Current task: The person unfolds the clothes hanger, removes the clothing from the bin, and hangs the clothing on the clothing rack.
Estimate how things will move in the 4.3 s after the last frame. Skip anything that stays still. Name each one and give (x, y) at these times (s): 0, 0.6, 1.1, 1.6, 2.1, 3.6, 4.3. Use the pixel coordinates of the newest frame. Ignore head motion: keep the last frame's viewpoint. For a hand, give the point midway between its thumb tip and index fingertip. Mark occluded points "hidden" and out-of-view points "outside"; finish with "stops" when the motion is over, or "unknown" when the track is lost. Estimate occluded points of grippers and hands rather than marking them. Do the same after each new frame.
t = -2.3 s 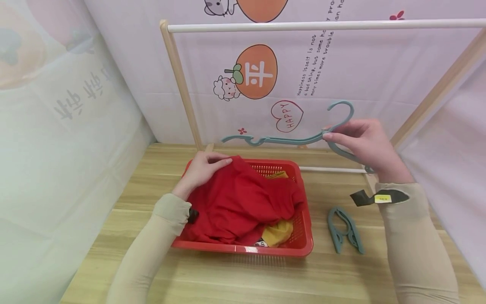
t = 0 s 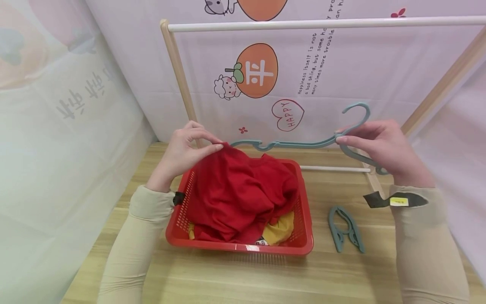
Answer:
teal folding clothes hanger: (338, 139) (330, 143) (319, 143) (306, 140) (297, 136) (282, 133) (285, 133)
red T-shirt: (238, 194) (239, 196) (242, 194) (245, 193) (246, 192) stops
left hand: (226, 144) (233, 149) (244, 141) (259, 141) (259, 138) (277, 140) (277, 138)
right hand: (344, 139) (337, 143) (327, 144) (313, 141) (304, 135) (289, 131) (295, 129)

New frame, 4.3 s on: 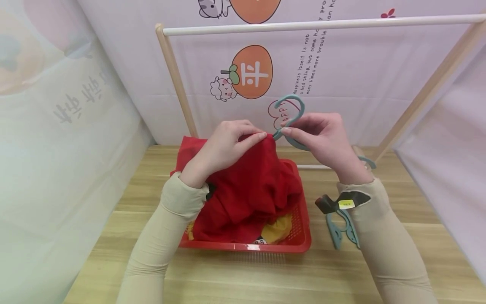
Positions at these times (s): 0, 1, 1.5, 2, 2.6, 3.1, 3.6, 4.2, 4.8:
teal folding clothes hanger: (279, 133) (262, 115) (255, 118) (250, 119) (238, 124) (229, 124) (233, 132) (243, 137) (218, 112)
red T-shirt: (245, 189) (242, 183) (240, 183) (238, 184) (238, 183) (244, 181) (247, 181) (249, 182) (248, 170)
left hand: (271, 137) (255, 131) (248, 133) (243, 134) (231, 138) (223, 140) (225, 145) (232, 150) (212, 131)
right hand: (289, 129) (293, 138) (280, 145) (279, 159) (307, 159) (338, 148) (344, 139) (313, 131) (331, 127)

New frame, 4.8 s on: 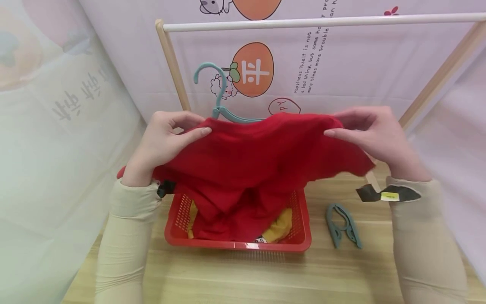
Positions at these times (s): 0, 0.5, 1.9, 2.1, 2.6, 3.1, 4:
teal folding clothes hanger: (219, 111) (216, 110) (250, 124) (252, 122) (283, 103) (314, 88) (282, 102)
red T-shirt: (249, 169) (248, 168) (257, 183) (257, 183) (266, 172) (272, 162) (268, 169)
left hand: (213, 129) (210, 129) (242, 139) (242, 137) (199, 129) (166, 123) (225, 127)
right hand: (333, 126) (349, 121) (304, 133) (303, 140) (333, 126) (358, 119) (336, 126)

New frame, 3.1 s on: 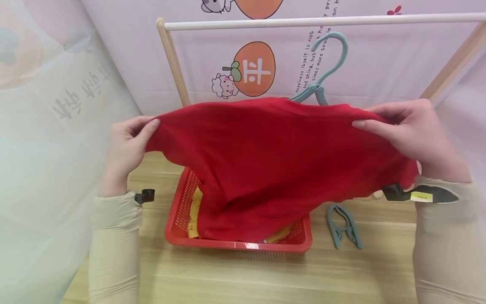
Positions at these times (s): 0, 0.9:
teal folding clothes hanger: (317, 88) (285, 102)
left hand: (166, 122) (226, 127)
right hand: (361, 120) (339, 126)

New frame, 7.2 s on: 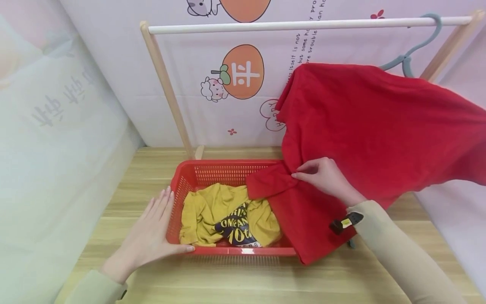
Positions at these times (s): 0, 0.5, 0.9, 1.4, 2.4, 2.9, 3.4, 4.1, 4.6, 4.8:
red T-shirt: (358, 144) (360, 143) (374, 127) (382, 121) (367, 128) (369, 129) (374, 123) (379, 128) stops
right hand: (299, 174) (306, 163) (336, 128) (338, 117) (348, 201) (349, 206) (393, 170) (397, 177) (373, 169) (358, 173)

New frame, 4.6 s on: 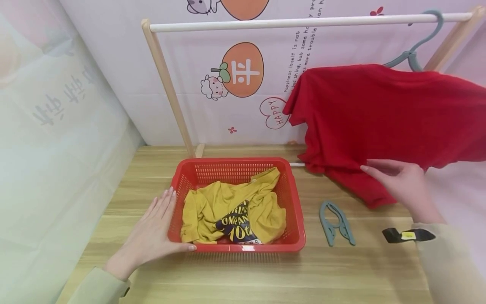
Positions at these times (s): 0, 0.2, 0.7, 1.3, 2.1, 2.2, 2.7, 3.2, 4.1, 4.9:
teal folding clothes hanger: (336, 223) (336, 223) (336, 223) (336, 223) (334, 224) (334, 224) (334, 216) (329, 193) (308, 176) (282, 172)
right hand: (372, 166) (358, 171) (345, 200) (346, 220) (347, 224) (347, 224) (349, 214) (342, 194) (320, 176) (295, 169)

